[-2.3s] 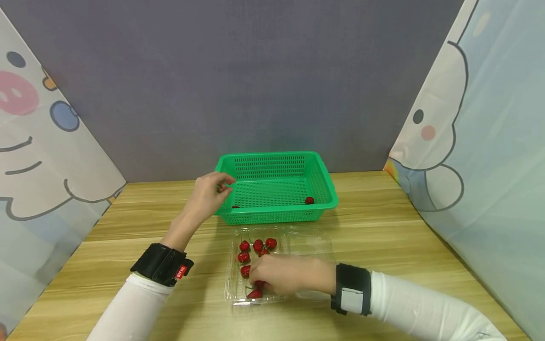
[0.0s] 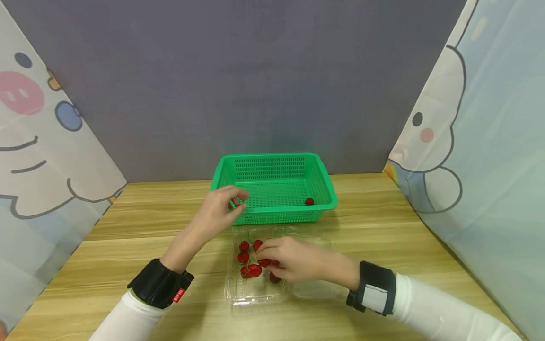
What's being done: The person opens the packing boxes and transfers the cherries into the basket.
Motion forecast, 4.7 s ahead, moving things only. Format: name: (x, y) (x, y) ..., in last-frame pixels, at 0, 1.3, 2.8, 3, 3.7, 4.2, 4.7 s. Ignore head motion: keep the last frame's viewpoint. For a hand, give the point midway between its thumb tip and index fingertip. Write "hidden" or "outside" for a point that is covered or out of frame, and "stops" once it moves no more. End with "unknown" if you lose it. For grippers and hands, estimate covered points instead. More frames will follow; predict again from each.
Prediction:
pair of red cherries: (260, 266) (274, 234) (292, 200) (294, 198) (301, 194) (302, 194) (305, 194)
left hand: (245, 205) (251, 222) (270, 264) (272, 267) (276, 286) (277, 290) (272, 292)
right hand: (259, 270) (276, 237) (294, 204) (296, 201) (303, 196) (306, 196) (309, 195)

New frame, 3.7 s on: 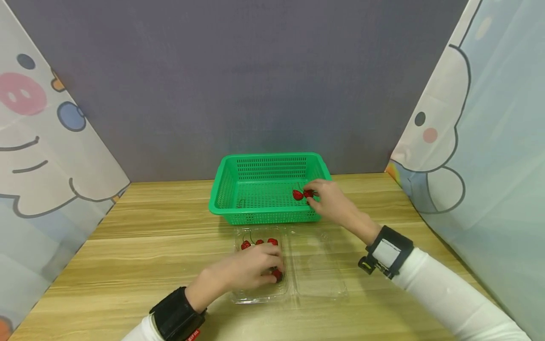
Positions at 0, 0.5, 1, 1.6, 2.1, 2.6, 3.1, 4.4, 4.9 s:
pair of red cherries: (277, 273) (274, 276) (274, 278) (274, 279) (274, 280) (272, 277) (269, 271) (262, 239) (256, 223)
left hand: (278, 286) (279, 290) (274, 292) (272, 293) (274, 293) (274, 290) (273, 283) (265, 247) (259, 230)
right hand: (305, 196) (308, 196) (310, 195) (312, 196) (310, 196) (304, 196) (299, 199) (278, 231) (269, 243)

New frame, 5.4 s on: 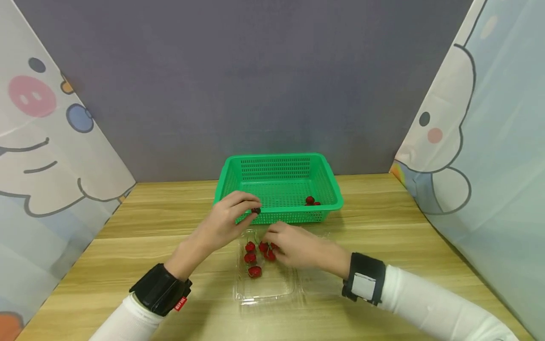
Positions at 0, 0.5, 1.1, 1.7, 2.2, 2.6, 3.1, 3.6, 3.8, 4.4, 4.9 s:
pair of red cherries: (255, 210) (252, 204) (248, 199) (245, 196) (241, 194) (240, 194) (238, 195) (246, 206) stops
pair of red cherries: (272, 252) (270, 253) (269, 255) (271, 256) hidden hidden hidden (274, 249) (274, 248) (274, 246) (278, 242)
left hand: (257, 214) (254, 207) (249, 202) (247, 199) (244, 197) (243, 196) (241, 196) (241, 198) (241, 199) (245, 204) (252, 211)
right hand: (268, 251) (267, 261) (265, 264) (270, 266) (277, 265) (279, 263) (275, 261) (269, 258) (269, 257) (269, 255) (274, 251)

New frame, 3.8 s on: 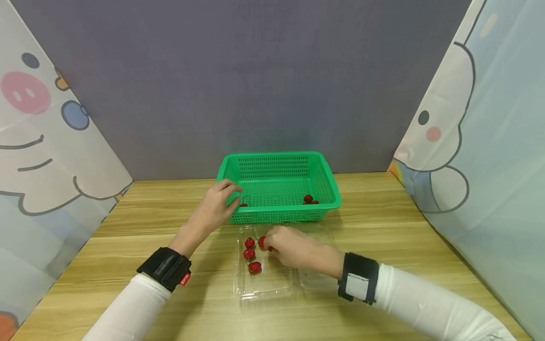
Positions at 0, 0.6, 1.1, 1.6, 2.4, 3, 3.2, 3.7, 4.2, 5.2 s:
pair of red cherries: (272, 248) (272, 246) (275, 243) (278, 235) (286, 218) (288, 214) (289, 214) (290, 208) (296, 198) (305, 191)
left hand: (239, 198) (243, 203) (250, 210) (253, 213) (261, 226) (267, 245) (268, 250) (267, 254) (263, 253) (262, 253)
right hand: (267, 256) (267, 254) (272, 250) (274, 242) (280, 225) (283, 221) (282, 221) (283, 215) (289, 203) (299, 195)

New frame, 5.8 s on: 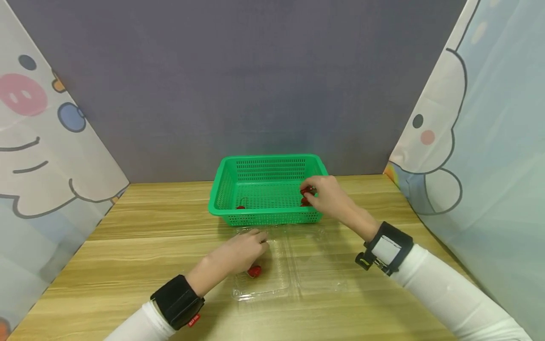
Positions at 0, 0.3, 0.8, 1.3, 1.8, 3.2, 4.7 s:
pair of red cherries: hidden hidden hidden (260, 241) (261, 237) (257, 215) (247, 197)
left hand: (258, 254) (257, 253) (258, 253) (261, 250) (263, 247) (260, 224) (249, 200)
right hand: (303, 194) (305, 194) (304, 198) (301, 202) (300, 211) (273, 244) (246, 274)

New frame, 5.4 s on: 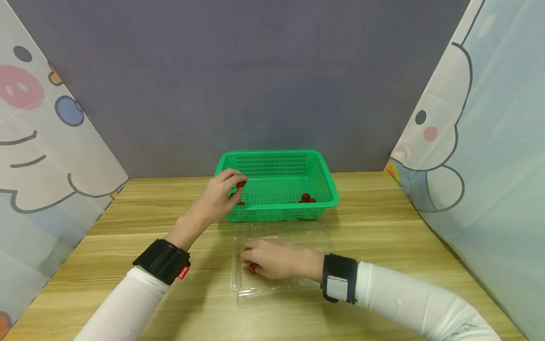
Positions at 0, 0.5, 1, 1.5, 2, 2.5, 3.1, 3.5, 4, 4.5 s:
pair of red cherries: (240, 185) (238, 183) (237, 185) (251, 199) stops
pair of red cherries: (252, 266) (251, 265) (250, 268) (249, 270) (251, 273) (254, 268) (263, 248) (274, 228) (291, 204) hidden
left hand: (243, 186) (241, 185) (239, 187) (238, 190) (235, 193) (234, 194) (233, 195) (229, 195) (226, 199) unknown
right hand: (247, 272) (250, 279) (248, 279) (245, 277) (243, 274) (245, 269) (254, 246) (266, 225) (286, 196) unknown

